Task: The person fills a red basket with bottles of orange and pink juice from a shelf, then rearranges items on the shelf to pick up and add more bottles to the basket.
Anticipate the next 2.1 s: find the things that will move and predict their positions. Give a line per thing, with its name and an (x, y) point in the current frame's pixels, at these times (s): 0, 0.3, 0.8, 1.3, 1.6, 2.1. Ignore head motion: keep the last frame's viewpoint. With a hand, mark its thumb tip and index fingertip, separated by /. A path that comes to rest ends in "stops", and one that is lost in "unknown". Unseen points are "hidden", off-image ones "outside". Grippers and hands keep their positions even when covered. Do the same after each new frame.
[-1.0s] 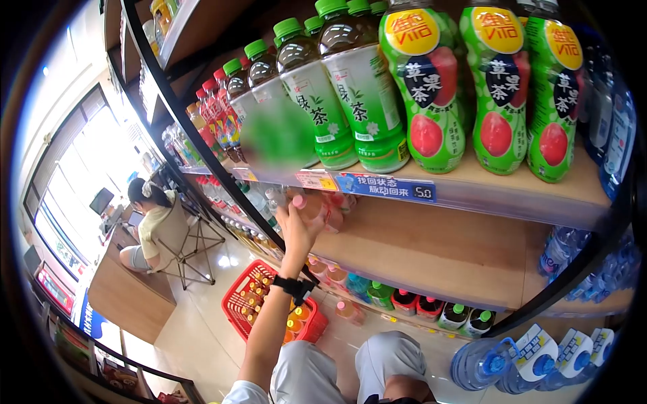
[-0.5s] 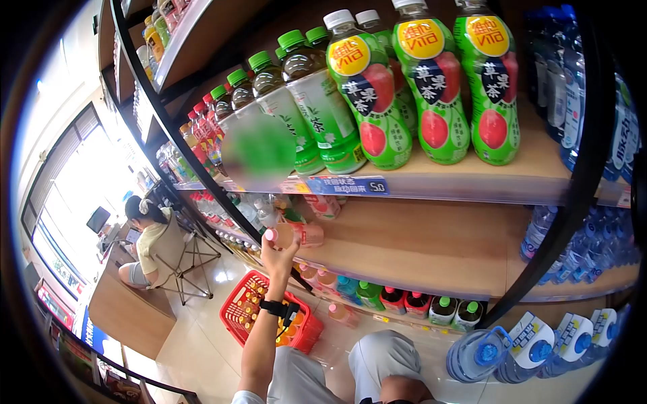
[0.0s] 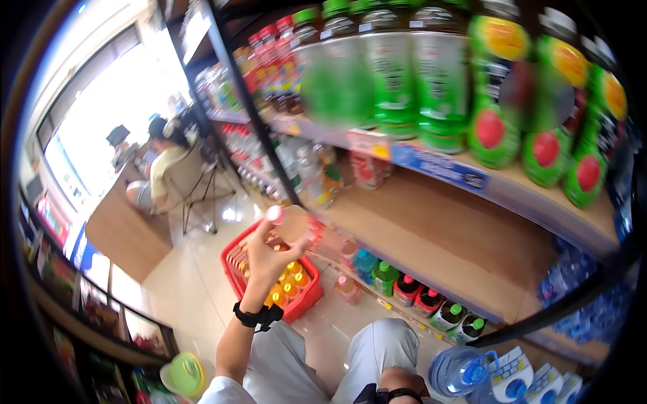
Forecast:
pink juice bottle with pink cap: (296, 226) (317, 282) (324, 287) hidden hidden hidden
left hand: (307, 249)/(291, 221) (322, 290)/(313, 264) (328, 296)/(321, 277) (323, 295)/(320, 288) (318, 296)/(318, 294) (319, 296)/(319, 294)

